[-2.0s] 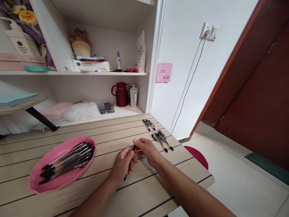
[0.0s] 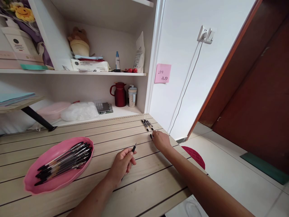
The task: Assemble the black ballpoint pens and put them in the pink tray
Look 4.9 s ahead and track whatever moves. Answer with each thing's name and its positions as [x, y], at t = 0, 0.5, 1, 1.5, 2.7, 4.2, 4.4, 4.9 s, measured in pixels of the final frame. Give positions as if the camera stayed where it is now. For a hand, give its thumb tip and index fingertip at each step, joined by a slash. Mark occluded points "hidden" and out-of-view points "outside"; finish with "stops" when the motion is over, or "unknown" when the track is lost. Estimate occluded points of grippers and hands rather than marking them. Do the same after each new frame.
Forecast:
right hand: [155, 138]/[154, 138] [156, 138]/[156, 139] [161, 142]/[158, 140] [160, 147]/[158, 147] [167, 141]/[168, 146] [154, 140]/[157, 141] [156, 140]/[158, 141] [159, 137]/[160, 141]

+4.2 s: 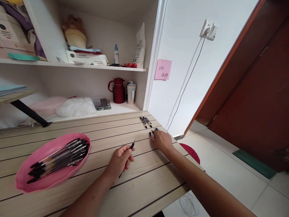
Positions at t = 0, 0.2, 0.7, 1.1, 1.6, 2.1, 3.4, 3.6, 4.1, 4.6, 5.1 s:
black ballpoint pen: [127, 159] [127, 159] [128, 159] [134, 156] [154, 141] [154, 141] stops
left hand: [132, 150]/[135, 151] [133, 150]/[135, 150] [134, 150]/[135, 148] [134, 150]/[135, 146] [135, 153]/[136, 150] [136, 153]/[137, 151] [136, 154]/[137, 152] [138, 153]/[138, 150] [68, 152]/[69, 154] [62, 157]/[61, 158] [98, 155]/[97, 158]
right hand: [153, 137]/[156, 138] [154, 137]/[157, 138] [157, 134]/[158, 138] [135, 164]/[138, 165] [156, 144]/[157, 146] [160, 146]/[162, 149] [160, 147]/[163, 150] [155, 158]/[158, 163] [152, 167]/[154, 173] [152, 168]/[154, 174] [138, 155]/[137, 160]

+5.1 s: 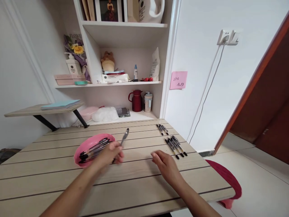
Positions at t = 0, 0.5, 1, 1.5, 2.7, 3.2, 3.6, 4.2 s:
black ballpoint pen: [120, 145] [144, 152] [149, 156] [143, 154] [143, 153] [142, 153] stops
clear and black pen cap: [126, 133] [148, 139] [156, 136] [149, 137] hidden [162, 126] [160, 123] [160, 123]
small silver pen tip cone: hidden hidden [154, 147] [147, 138] [148, 139] [145, 137] [145, 137] [144, 139]
left hand: [124, 147]/[123, 150] [148, 147]/[148, 148] [151, 153]/[152, 151] [147, 149]/[148, 145] [146, 148]/[149, 145] [145, 148]/[146, 145] [144, 145]/[146, 145] [144, 146]/[145, 147]
right hand: [154, 153]/[153, 158] [146, 136]/[145, 139] [155, 132]/[154, 135] [147, 139]/[145, 138] [163, 125]/[163, 125] [165, 128]/[165, 129] [148, 130]/[147, 137] [143, 136]/[144, 141]

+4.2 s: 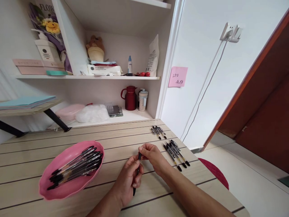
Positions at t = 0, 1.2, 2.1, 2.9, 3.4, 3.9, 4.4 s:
black ballpoint pen: [137, 172] [137, 172] [137, 173] [135, 170] [132, 158] [152, 136] [153, 132]
left hand: [140, 161]/[142, 161] [141, 161]/[142, 161] [142, 163]/[143, 161] [138, 159]/[138, 158] [132, 155]/[130, 149] [133, 155]/[135, 150] [134, 154]/[136, 151]
right hand: [140, 147]/[141, 152] [143, 148]/[142, 150] [158, 136]/[157, 136] [154, 139]/[155, 142] [140, 168]/[141, 171] [157, 140]/[155, 140] [157, 137]/[156, 136]

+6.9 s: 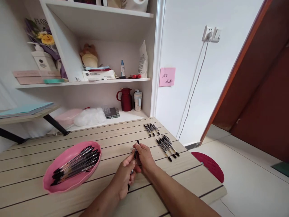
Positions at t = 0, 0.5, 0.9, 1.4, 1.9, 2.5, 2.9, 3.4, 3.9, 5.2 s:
clear and black pen cap: [137, 146] [158, 141] [156, 144] [157, 145] stops
left hand: [138, 160]/[138, 154] [138, 163]/[139, 156] [138, 163]/[139, 156] [138, 163]/[139, 156] [139, 163]/[139, 156] [140, 164]/[142, 161] [138, 160]/[139, 165] [138, 160]/[138, 166] [138, 159]/[139, 163] [137, 161]/[142, 163]
right hand: [136, 142]/[135, 147] [157, 143]/[159, 143] [156, 146]/[159, 147] [159, 147]/[162, 149] [159, 147]/[162, 150] [139, 148]/[142, 155] [138, 150]/[138, 154] [138, 151]/[137, 156] [140, 151]/[136, 153] [162, 155]/[166, 155]

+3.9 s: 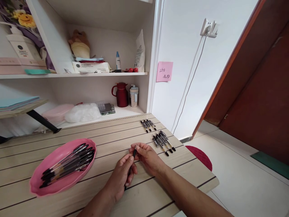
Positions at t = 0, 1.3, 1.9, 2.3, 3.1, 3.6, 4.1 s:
black ballpoint pen: [130, 169] [131, 169] [131, 169] [132, 169] [131, 166] [150, 150] [157, 147]
left hand: [135, 156]/[137, 160] [135, 157]/[139, 160] [136, 158]/[140, 160] [136, 158]/[140, 160] [133, 156]/[134, 154] [132, 155]/[133, 149] [134, 156]/[137, 153]
right hand: [137, 148]/[134, 149] [159, 150]/[162, 150] [161, 149]/[160, 149] [162, 151]/[161, 152] [152, 158]/[155, 164] [156, 157]/[157, 163] [162, 155]/[164, 157]

